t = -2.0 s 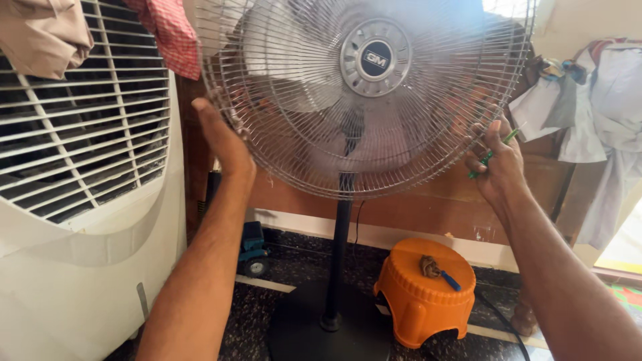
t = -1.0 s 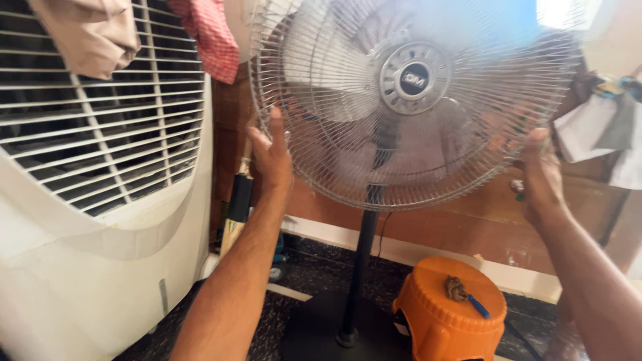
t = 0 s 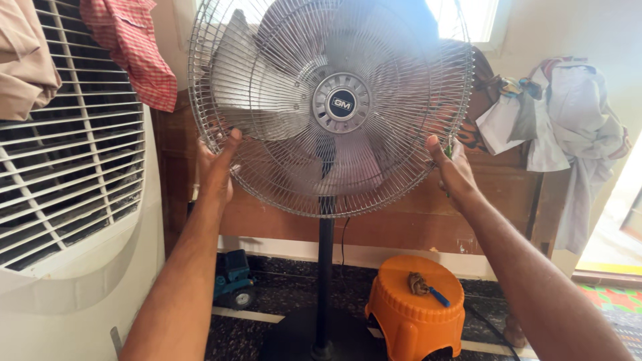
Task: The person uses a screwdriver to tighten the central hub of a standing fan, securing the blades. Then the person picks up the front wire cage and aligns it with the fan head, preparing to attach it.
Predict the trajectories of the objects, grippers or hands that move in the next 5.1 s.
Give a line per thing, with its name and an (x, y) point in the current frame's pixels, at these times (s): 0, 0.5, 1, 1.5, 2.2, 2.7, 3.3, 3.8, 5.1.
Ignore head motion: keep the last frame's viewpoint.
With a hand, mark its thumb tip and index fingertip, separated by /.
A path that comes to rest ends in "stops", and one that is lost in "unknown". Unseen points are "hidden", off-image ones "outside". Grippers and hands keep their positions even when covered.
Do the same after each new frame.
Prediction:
round wire front fan cage: (341, 103) (344, 103) (345, 102) (346, 100) (346, 105) (363, 136) (459, 160) (548, 188) (492, 285)
green-handled screwdriver: (447, 152) (443, 175) (430, 184) (430, 181) (432, 190) (451, 217) (542, 250) outside hidden
left hand: (237, 136)/(213, 123) (236, 131)/(213, 117) (235, 142)/(214, 125) (245, 146)/(211, 126) (251, 149)/(193, 125) (255, 175)/(194, 145) (324, 192)/(268, 156) (368, 182)/(358, 171) (375, 276)/(394, 267)
right hand: (432, 139)/(446, 139) (438, 143)/(435, 143) (438, 133)/(426, 140) (439, 131)/(420, 139) (441, 135)/(419, 146) (470, 170)/(455, 168) (581, 206)/(569, 206) outside outside

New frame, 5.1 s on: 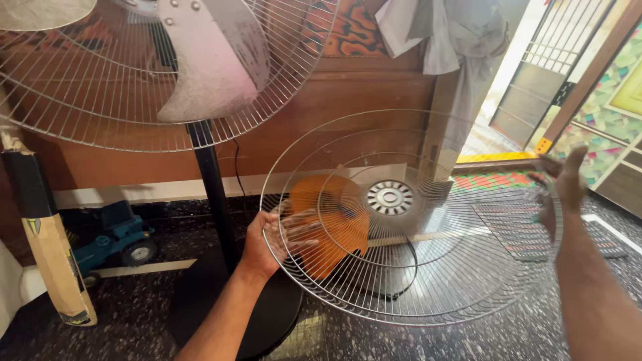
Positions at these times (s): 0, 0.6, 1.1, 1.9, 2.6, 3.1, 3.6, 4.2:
round wire front fan cage: (391, 199) (345, 193) (343, 198) (349, 194) (372, 200) (352, 206) (363, 225) (365, 237)
green-handled screwdriver: hidden hidden (389, 316) hidden hidden (386, 260) hidden hidden
orange plastic stool: (323, 223) (323, 223) (323, 223) (338, 239) (352, 257) stops
blue-handled tool with twine bundle: (334, 206) (334, 206) (334, 206) (334, 206) (334, 206) (357, 243) (440, 280) (436, 308)
left hand: (276, 214)/(297, 199) (274, 238)/(267, 218) (276, 238)/(268, 215) (282, 243)/(275, 221) (299, 251)/(292, 229) (294, 250)/(286, 234) (305, 264)/(296, 247) (310, 272)/(301, 258)
right hand: (578, 148)/(537, 155) (369, 265)/(370, 278) (352, 312)/(347, 316) (364, 268)/(349, 280) (384, 252)/(388, 246) (357, 254)/(357, 241) (444, 276)/(447, 279) (444, 306)/(466, 298)

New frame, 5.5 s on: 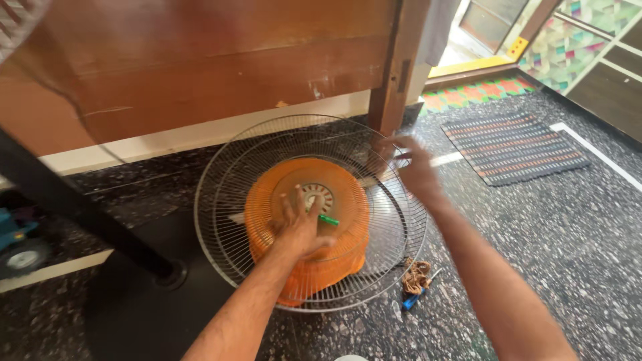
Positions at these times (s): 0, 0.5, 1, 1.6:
black fan cage rim ring: (346, 206) (347, 217) (345, 215) (384, 198)
left hand: (333, 244)/(320, 194) (333, 258)/(322, 204) stops
right hand: (397, 161)/(387, 143) (397, 244)/(407, 238) (409, 229)/(419, 222) (450, 186)/(452, 178)

